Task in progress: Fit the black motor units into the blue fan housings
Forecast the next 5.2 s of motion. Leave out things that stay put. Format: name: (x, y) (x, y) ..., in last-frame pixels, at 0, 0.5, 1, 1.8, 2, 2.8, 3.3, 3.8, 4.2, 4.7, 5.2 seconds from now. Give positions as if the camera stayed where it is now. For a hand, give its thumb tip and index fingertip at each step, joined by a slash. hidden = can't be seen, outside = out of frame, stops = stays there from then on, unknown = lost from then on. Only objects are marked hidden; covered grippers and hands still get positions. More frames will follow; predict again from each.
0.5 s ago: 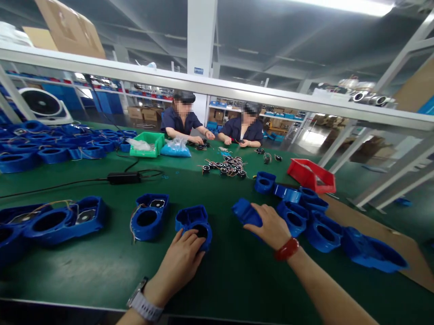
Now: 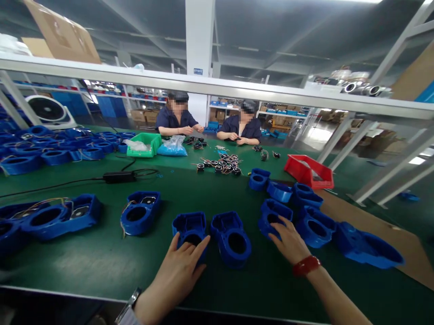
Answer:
blue fan housing: (190, 232) (191, 225) (197, 229) (196, 222) (196, 222) (196, 222) (199, 223) (197, 221) (172, 214) (167, 206) (166, 212)
blue fan housing: (275, 219) (245, 220) stops
blue fan housing: (315, 227) (305, 235) (274, 220) stops
black motor unit with wires: hidden hidden hidden (202, 172) (199, 175) (198, 206) (197, 209) (199, 211) (173, 204) (169, 198) (171, 201)
black motor unit with wires: hidden hidden hidden hidden hidden hidden hidden hidden hidden (209, 175) (205, 186)
left hand: (199, 263)/(210, 237) (214, 251)/(224, 237) (202, 207)/(210, 190) (200, 170)/(198, 167) (198, 174)/(196, 170) (189, 228)/(194, 227) (188, 232)/(191, 235) (208, 240)/(203, 215) (168, 234)/(177, 208) (172, 221)/(167, 200) (204, 198)/(200, 193)
right hand: (269, 233)/(268, 225) (298, 248)/(296, 240) (266, 189)/(262, 186) (201, 170)/(199, 167) (198, 177)/(198, 174) (196, 208)/(190, 205) (198, 210)/(193, 209) (201, 206)/(196, 210) (220, 169)/(218, 164) (213, 174)/(205, 171) (205, 189)/(199, 182)

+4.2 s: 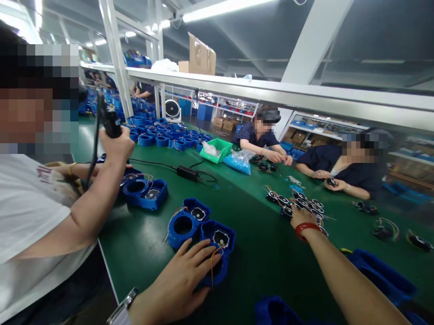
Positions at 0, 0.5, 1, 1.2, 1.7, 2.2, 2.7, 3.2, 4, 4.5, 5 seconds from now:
blue fan housing: (278, 312) (278, 312) (278, 312) (278, 312) (278, 312) outside outside outside (231, 286) (241, 297) (241, 297)
black motor unit with wires: hidden (272, 215) (273, 245) (305, 298) outside outside outside (259, 315) (258, 296) (257, 284) (257, 284)
black motor unit with wires: hidden hidden hidden (289, 244) (289, 244) (289, 244) (289, 244) (289, 244) (310, 268) outside outside
left hand: (201, 286)/(225, 257) (213, 281)/(220, 246) (270, 274)/(266, 261) outside outside outside outside outside outside/(297, 286) outside outside
right hand: (293, 216)/(290, 206) (280, 218)/(269, 207) (272, 251)/(266, 232) (302, 306)/(292, 280) outside outside outside (306, 278)/(294, 261) (313, 280)/(301, 250) outside outside

